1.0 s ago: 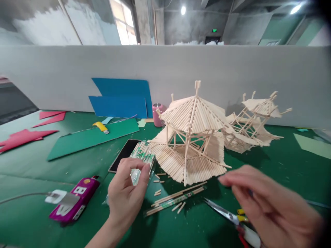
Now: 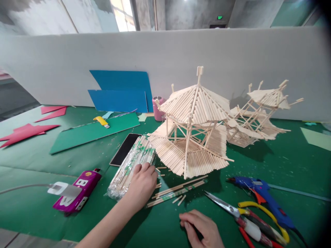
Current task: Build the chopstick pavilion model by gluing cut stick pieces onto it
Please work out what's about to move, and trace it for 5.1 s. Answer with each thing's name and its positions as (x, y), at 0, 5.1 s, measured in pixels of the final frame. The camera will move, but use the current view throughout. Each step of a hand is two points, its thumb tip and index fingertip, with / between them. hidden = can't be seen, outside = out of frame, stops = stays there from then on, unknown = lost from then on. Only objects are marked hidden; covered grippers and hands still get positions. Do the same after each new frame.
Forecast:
left hand: (157, 177)/(157, 183) (175, 172)/(184, 169)
right hand: (187, 225)/(179, 220) (257, 105)/(253, 106)

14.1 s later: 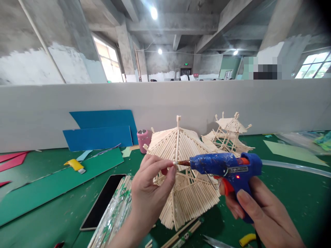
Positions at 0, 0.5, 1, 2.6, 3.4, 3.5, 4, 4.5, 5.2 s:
blue hot glue gun: (234, 172) (232, 170) (230, 169) (255, 214) stops
right hand: (238, 191)/(227, 186) (235, 189)/(227, 186) (233, 188)/(226, 185) (261, 218)/(263, 216) (161, 215)/(152, 203) (161, 218)/(155, 205) (161, 219)/(153, 207) (170, 222)/(160, 209) (157, 238)/(156, 237)

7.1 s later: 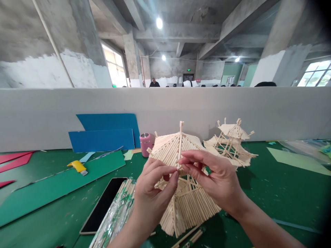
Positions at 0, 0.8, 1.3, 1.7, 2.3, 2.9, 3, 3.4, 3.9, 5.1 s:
right hand: (186, 168)/(181, 157) (185, 169)/(179, 156) (189, 167)/(184, 154) (186, 169)/(178, 165) (186, 170)/(176, 166) (189, 170)/(180, 164) (189, 170)/(180, 164) (189, 169)/(180, 163) (189, 170)/(180, 164) (188, 174)/(177, 166)

